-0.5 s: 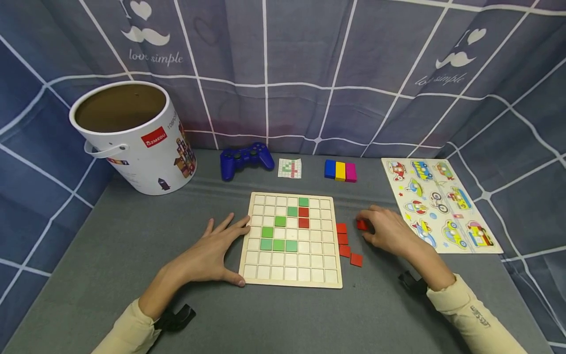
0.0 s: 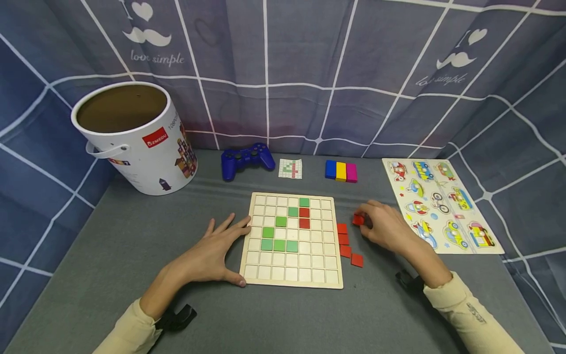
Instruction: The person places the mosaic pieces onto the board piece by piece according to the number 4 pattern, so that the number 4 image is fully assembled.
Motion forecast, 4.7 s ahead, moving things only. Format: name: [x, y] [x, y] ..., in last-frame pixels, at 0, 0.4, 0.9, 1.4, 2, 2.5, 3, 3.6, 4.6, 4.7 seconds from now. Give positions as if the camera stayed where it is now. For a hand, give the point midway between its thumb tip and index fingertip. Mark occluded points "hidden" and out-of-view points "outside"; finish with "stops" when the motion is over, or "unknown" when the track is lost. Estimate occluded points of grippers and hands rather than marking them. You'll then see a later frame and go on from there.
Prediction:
red square mosaic tile: [358, 219] [333, 224] [307, 235] stops
red square mosaic tile: [342, 228] [342, 228] [342, 228] [342, 228] [342, 228] [342, 228] [343, 224] [333, 224] [303, 247] [304, 247]
right hand: [358, 223] [332, 225] [308, 235] [305, 237] [339, 240] [340, 229] [341, 226] [332, 228] [303, 250] [303, 249]

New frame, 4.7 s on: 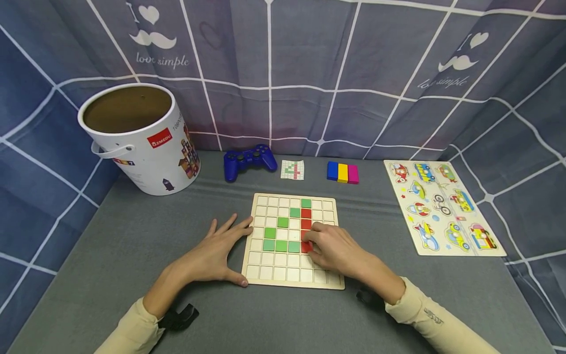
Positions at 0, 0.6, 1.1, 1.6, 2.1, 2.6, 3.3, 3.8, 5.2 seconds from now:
red square mosaic tile: hidden hidden hidden [345, 240] [344, 236] [342, 233] [307, 261] stops
right hand: [305, 249] [305, 252] [323, 249] [346, 251] [342, 238] [339, 238] [306, 266] [307, 266] [347, 254]

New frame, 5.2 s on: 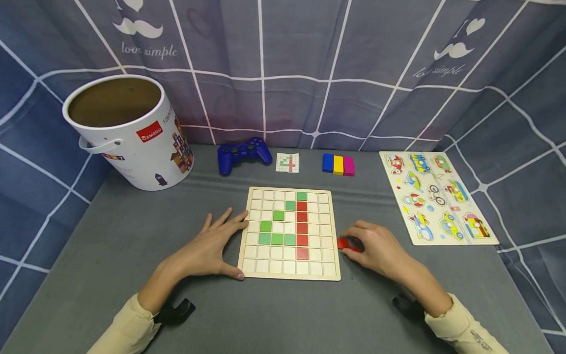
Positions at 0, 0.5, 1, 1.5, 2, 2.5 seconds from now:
red square mosaic tile: [342, 243] [332, 242] [304, 267] stops
red square mosaic tile: [355, 250] [355, 250] [355, 250] [355, 251] [354, 252] [326, 239]
right hand: [342, 247] [328, 247] [301, 271] [312, 263] [351, 256] [325, 243]

